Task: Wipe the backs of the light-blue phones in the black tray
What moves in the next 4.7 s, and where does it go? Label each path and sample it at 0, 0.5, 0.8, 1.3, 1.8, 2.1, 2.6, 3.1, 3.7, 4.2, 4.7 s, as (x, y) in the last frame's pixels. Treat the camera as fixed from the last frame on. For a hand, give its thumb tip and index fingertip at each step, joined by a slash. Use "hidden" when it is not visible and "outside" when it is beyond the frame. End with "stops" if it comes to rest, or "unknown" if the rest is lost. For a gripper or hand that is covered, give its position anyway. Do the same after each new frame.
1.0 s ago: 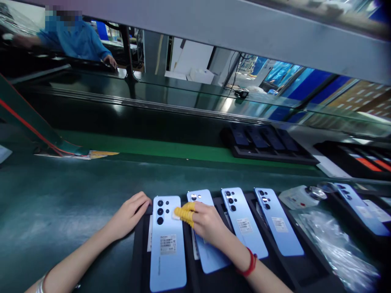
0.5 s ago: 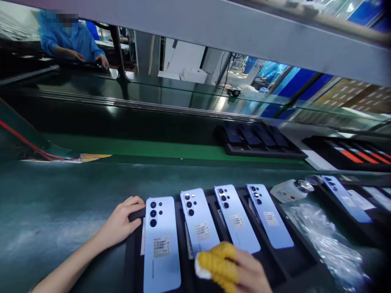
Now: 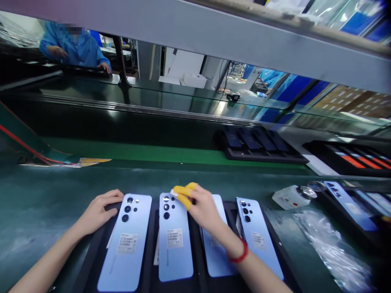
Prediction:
small white wiping cloth: (174, 193) (186, 197) (161, 209) (168, 215) (178, 217) (165, 228) (167, 196) (182, 212) (166, 206) (168, 288) (181, 291)
right hand: (180, 196)/(174, 191) (199, 196)/(189, 199) (178, 206)/(167, 213) (186, 208)/(173, 215) (186, 207)/(174, 216) (180, 217)/(171, 226) (173, 199)/(171, 201) (189, 209)/(185, 215) (179, 206)/(175, 212) (172, 274)/(182, 278) (184, 276)/(181, 281)

